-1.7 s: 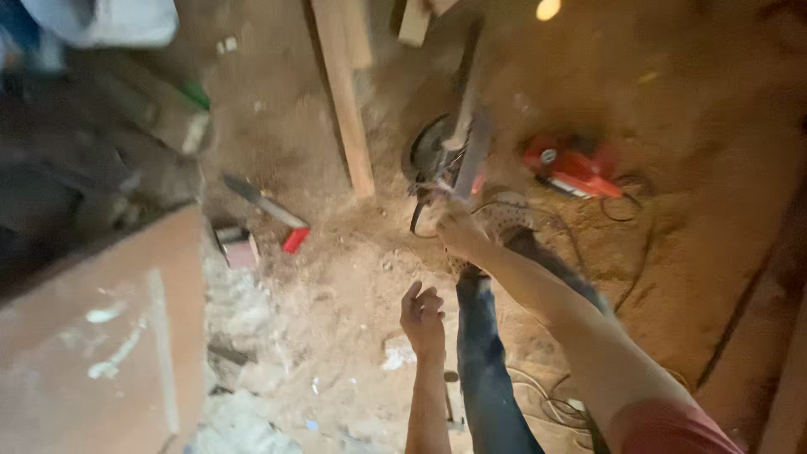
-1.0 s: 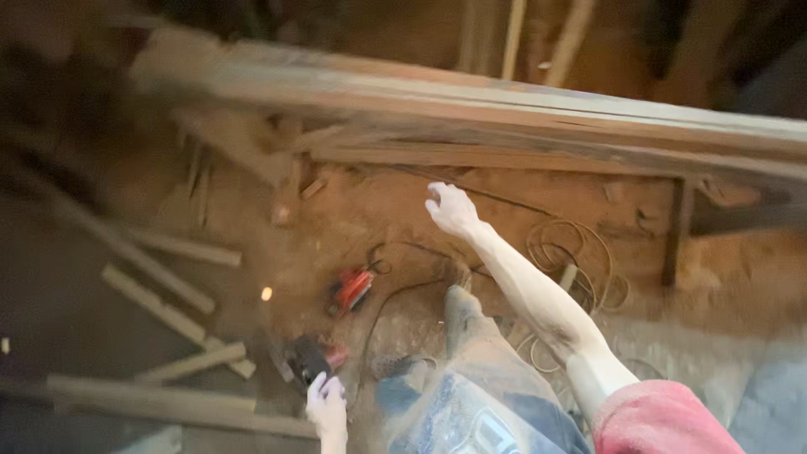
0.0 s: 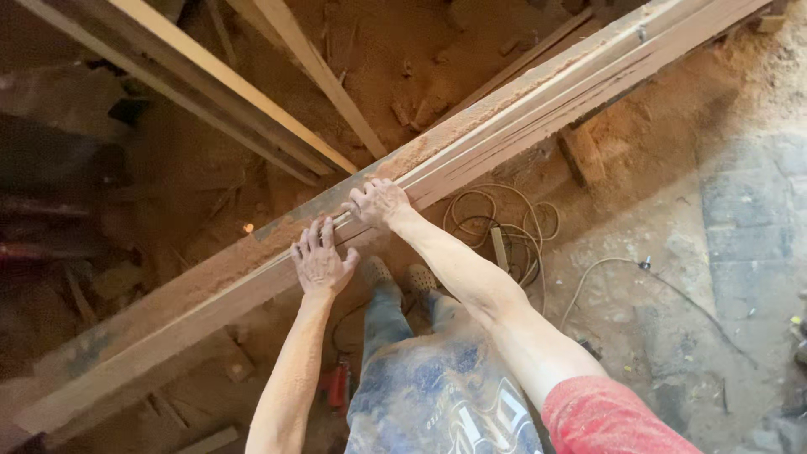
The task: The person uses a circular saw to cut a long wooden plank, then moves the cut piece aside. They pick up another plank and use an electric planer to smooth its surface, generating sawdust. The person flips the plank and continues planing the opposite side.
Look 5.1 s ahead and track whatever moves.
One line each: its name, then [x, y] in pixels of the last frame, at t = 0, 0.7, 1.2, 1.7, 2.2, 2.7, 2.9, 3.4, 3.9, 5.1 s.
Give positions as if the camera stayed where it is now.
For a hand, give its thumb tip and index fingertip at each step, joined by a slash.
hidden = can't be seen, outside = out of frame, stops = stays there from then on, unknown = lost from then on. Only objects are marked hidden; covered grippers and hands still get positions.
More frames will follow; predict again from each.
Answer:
thin wooden strip: [372, 217] [420, 169] [338, 32] outside outside outside stops
long bare wooden plank: [372, 233] [372, 233] [372, 233] [372, 233] [429, 204] [444, 162] [441, 125] [393, 111] [233, 129] [294, 74]
left hand: [353, 253]/[329, 218] [321, 236]/[310, 205] [304, 106]/[298, 103] [464, 141]/[454, 129] [448, 200]/[412, 171] [430, 184]/[400, 152] [422, 150]/[390, 123] [355, 123]/[334, 84] [238, 113]/[236, 78] [309, 222]/[296, 213]
right hand: [346, 203]/[360, 198] [376, 195]/[379, 170] [326, 23]/[332, 10] outside outside [507, 92]/[507, 94] [519, 79]/[529, 80] [453, 40]/[469, 53] [346, 98]/[325, 39] outside

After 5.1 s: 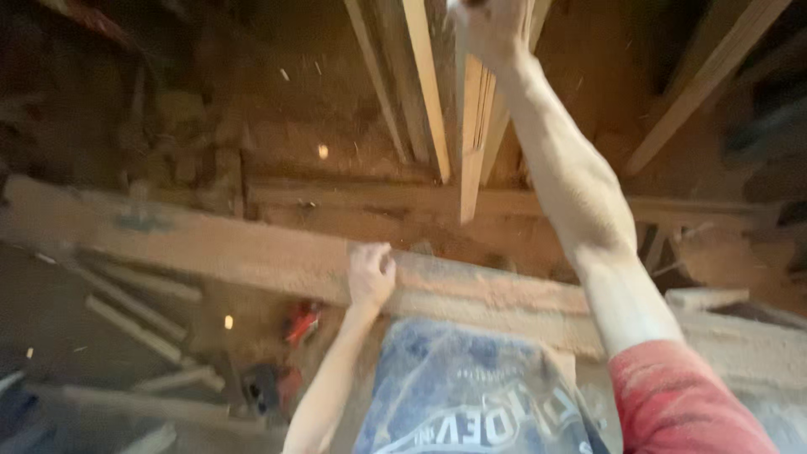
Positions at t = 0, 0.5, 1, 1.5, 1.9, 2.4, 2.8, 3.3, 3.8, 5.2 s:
long bare wooden plank: [479, 95] outside outside outside hidden hidden hidden hidden hidden hidden
left hand: [392, 263]/[388, 247] [417, 249]/[413, 233] [428, 256]/[425, 246] [427, 335]/[423, 343] [444, 452]/[443, 450] outside outside outside outside outside
right hand: outside outside [442, 167]/[463, 147] [491, 277]/[489, 265] [449, 332]/[457, 322] [383, 397]/[392, 373] outside/[334, 436] outside outside outside

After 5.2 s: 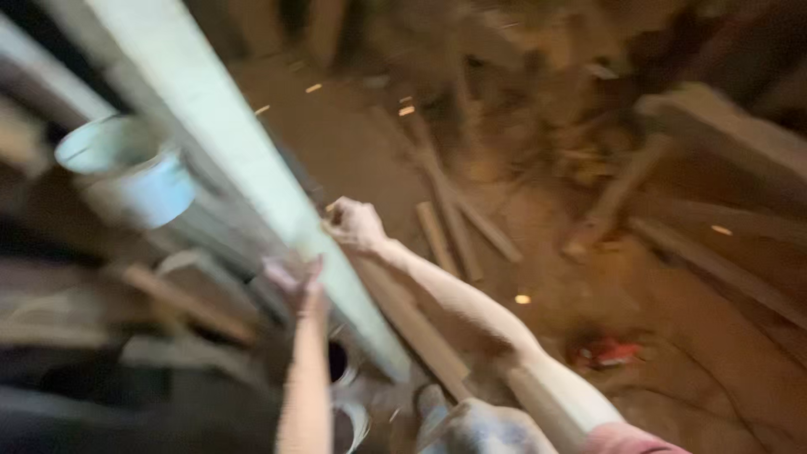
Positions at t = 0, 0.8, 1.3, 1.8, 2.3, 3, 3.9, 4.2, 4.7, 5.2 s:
pale blue painted plank: [246, 170] [372, 256] [372, 256] [372, 256] [389, 272] [419, 249] [649, 324] [614, 326] outside outside
left hand: [327, 259]/[277, 251] [405, 418]/[386, 410] [457, 418]/[446, 410] [427, 377]/[421, 376] [397, 373]/[394, 378] [438, 338]/[448, 335] [653, 351]/[644, 357] [573, 325]/[566, 343] [594, 333]/[607, 338] [761, 409]/[804, 418]
right hand: [316, 221]/[332, 212] [452, 328]/[460, 320] [524, 394]/[529, 397] [435, 351]/[445, 345] [421, 339]/[435, 331] [485, 348]/[481, 351] outside/[799, 439] outside outside outside

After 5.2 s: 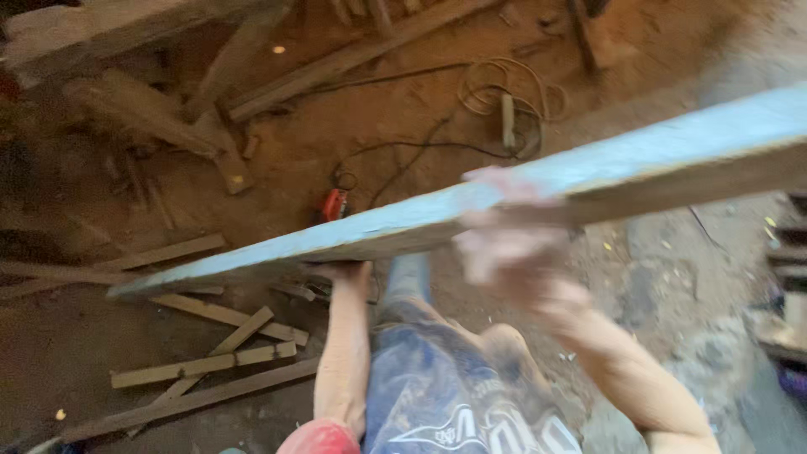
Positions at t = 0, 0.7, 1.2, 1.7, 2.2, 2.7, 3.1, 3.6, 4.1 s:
pale blue painted plank: [422, 224] [467, 131] [451, 59] outside outside outside outside outside outside
left hand: [286, 255]/[323, 211] [315, 192]/[336, 162] [378, 133]/[396, 106] outside outside outside outside outside outside
right hand: [483, 236]/[479, 209] [424, 123]/[415, 111] outside outside outside outside outside outside outside

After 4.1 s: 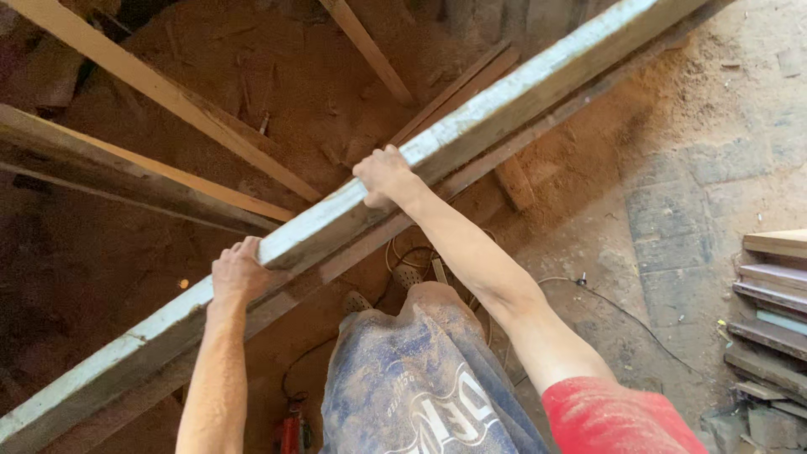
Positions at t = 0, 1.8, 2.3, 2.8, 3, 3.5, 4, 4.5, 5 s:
pale blue painted plank: [366, 202] [213, 246] stops
red electric planer: [293, 431] [293, 431] [293, 431] [293, 431] [293, 431] [300, 443] outside outside [637, 453]
left hand: [292, 277]/[260, 247] outside outside outside outside outside outside outside outside

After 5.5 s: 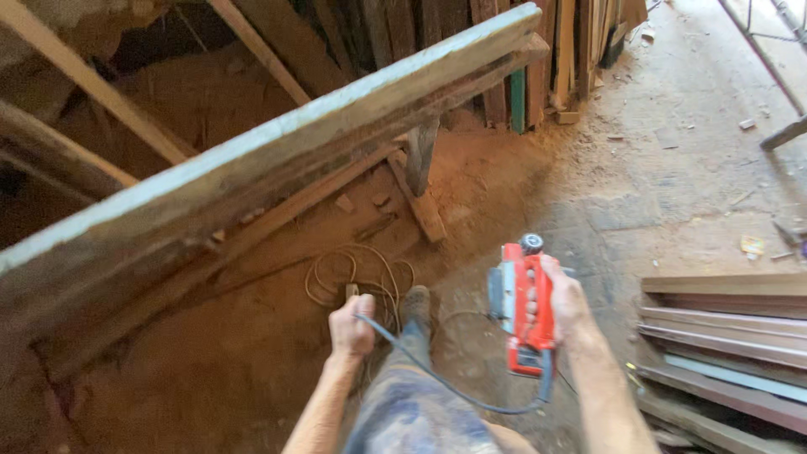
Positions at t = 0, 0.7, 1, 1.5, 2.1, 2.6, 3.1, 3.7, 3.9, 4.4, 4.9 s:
red electric planer: [527, 303] [582, 126] [606, 44] [553, 13] [524, 20] [408, 71] [457, 47] [494, 37] [424, 70] [398, 74] [536, 15]
left hand: [367, 297]/[364, 311] [484, 186]/[470, 181] [517, 127]/[500, 132] [489, 71]/[456, 84] [499, 73]/[460, 86] [486, 92]/[463, 102] [484, 84]/[459, 95] [484, 95]/[467, 98] [486, 95]/[466, 93] [503, 103]/[503, 119] [529, 94]/[524, 107]
right hand: [547, 256]/[532, 274] [591, 96]/[594, 98] [623, 21]/[619, 21] outside outside [431, 31]/[421, 36] outside/[474, 9] outside/[507, 1] [442, 25]/[435, 34] [414, 25]/[391, 24] outside

